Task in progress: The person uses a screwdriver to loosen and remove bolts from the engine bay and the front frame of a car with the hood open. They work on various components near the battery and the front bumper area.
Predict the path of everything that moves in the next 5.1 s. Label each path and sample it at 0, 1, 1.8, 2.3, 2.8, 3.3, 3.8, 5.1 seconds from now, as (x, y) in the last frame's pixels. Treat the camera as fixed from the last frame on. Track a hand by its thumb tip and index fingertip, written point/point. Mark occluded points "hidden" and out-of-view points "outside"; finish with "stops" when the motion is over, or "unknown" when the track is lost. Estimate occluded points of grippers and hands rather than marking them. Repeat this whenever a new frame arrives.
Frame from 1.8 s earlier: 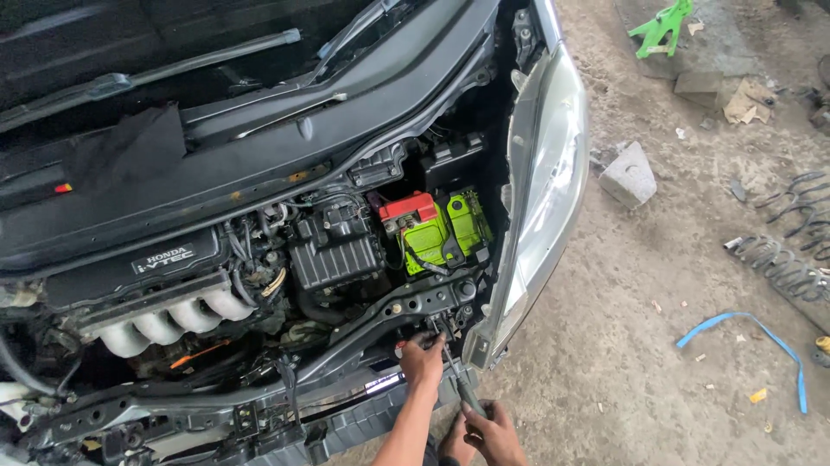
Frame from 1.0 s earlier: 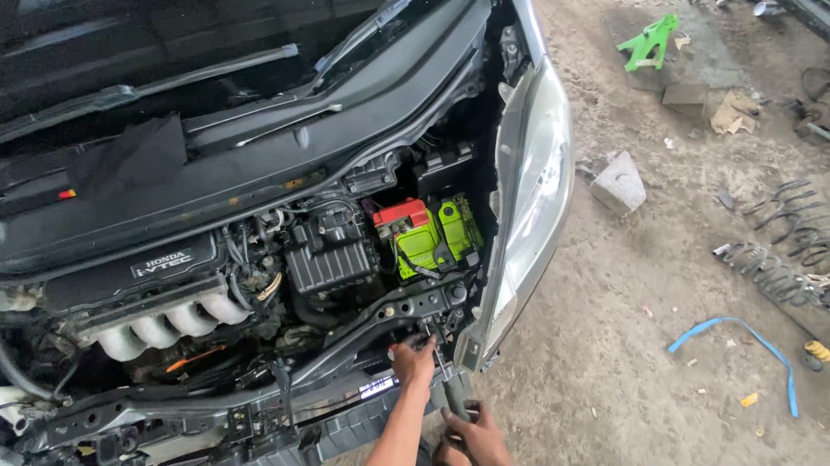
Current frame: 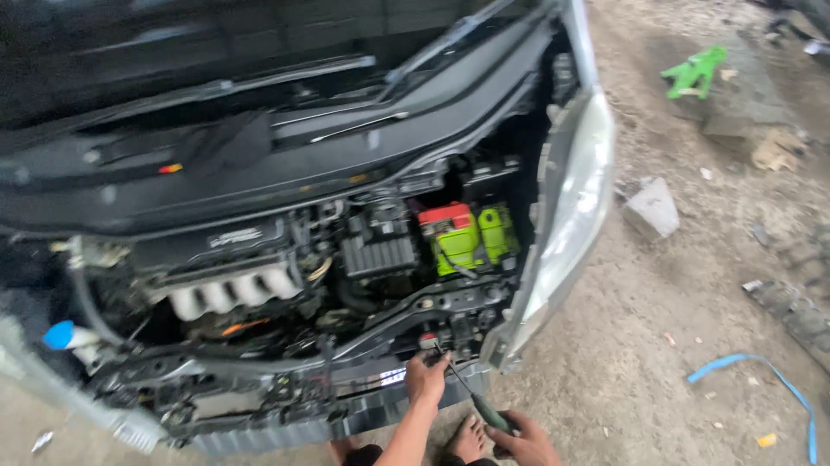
screwdriver with dark green handle: (477, 400) (263, 416) (259, 416) (231, 400) hidden hidden hidden hidden
left hand: (449, 355)/(443, 354) (293, 409)/(290, 393) (284, 413)/(291, 405) (286, 397)/(287, 398) (280, 389)/(279, 405) (278, 392)/(278, 400) (273, 393)/(271, 408) (276, 390)/(277, 400)
right hand: (488, 428)/(489, 424) (258, 436)/(269, 404) (256, 438)/(266, 404) (218, 397)/(251, 393) (206, 387)/(236, 378) (219, 398)/(223, 393) (209, 402)/(229, 393) (232, 397)/(254, 378)

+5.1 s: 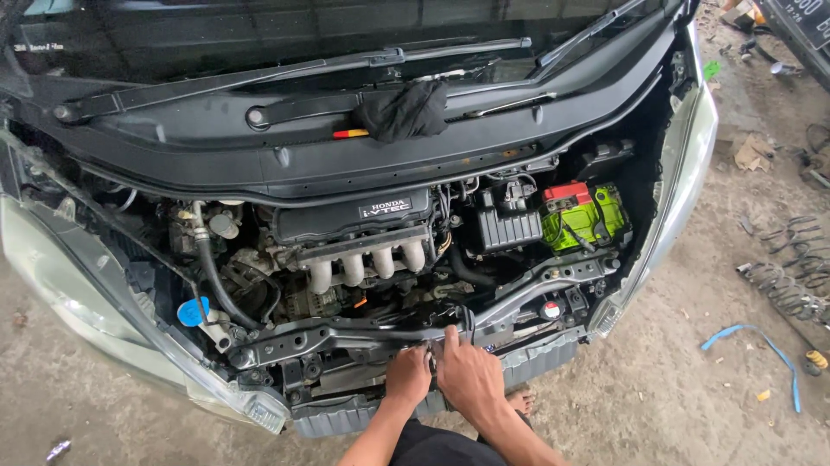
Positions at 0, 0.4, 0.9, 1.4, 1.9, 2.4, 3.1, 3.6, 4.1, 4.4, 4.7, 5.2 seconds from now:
screwdriver with dark green handle: hidden hidden hidden hidden hidden (447, 379) (333, 423) (271, 405) (255, 395) (231, 381) (199, 354) (185, 346)
left hand: (429, 353)/(427, 363) (429, 355)/(428, 359) (429, 355)/(429, 361) (428, 353)/(428, 357) (427, 356)/(424, 361) (431, 368)/(436, 362) (323, 392)/(310, 378) (279, 376)/(274, 356) (277, 370)/(276, 351) (271, 363)/(274, 350) (273, 354)/(274, 348) (268, 352)/(269, 350)
right hand: (443, 350)/(454, 333) (432, 346)/(455, 330) (432, 343)/(452, 341) (434, 345)/(445, 337) (422, 344)/(453, 359) (436, 384)/(468, 401) (369, 455)/(337, 428) (299, 437)/(269, 402) (260, 425)/(266, 386) (222, 392)/(242, 391) (193, 346)/(227, 328) (196, 353)/(201, 337)

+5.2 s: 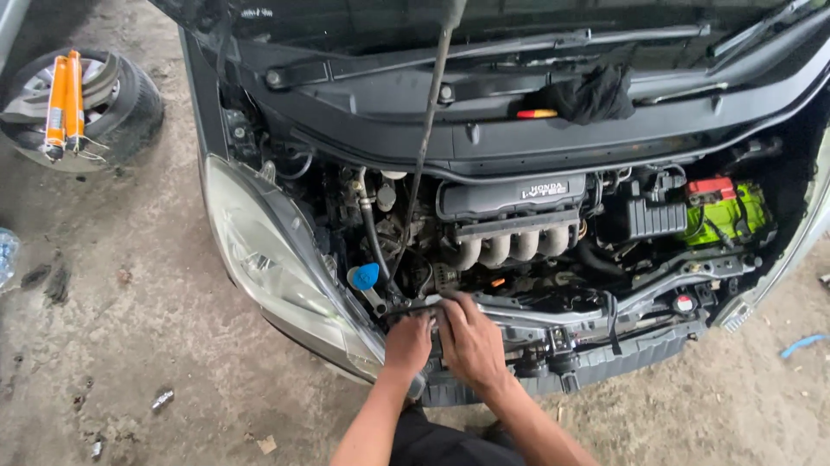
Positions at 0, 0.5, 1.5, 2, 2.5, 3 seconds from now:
left hand: (433, 322)/(430, 320) (428, 324)/(427, 315) (429, 319)/(432, 311) (427, 317)/(429, 319) (427, 319)/(428, 318) (402, 331)/(401, 321)
right hand: (438, 315)/(439, 300) (433, 330)/(427, 291) (437, 315)/(431, 282) (428, 310)/(432, 287) (433, 311)/(431, 278) (432, 315)/(438, 287)

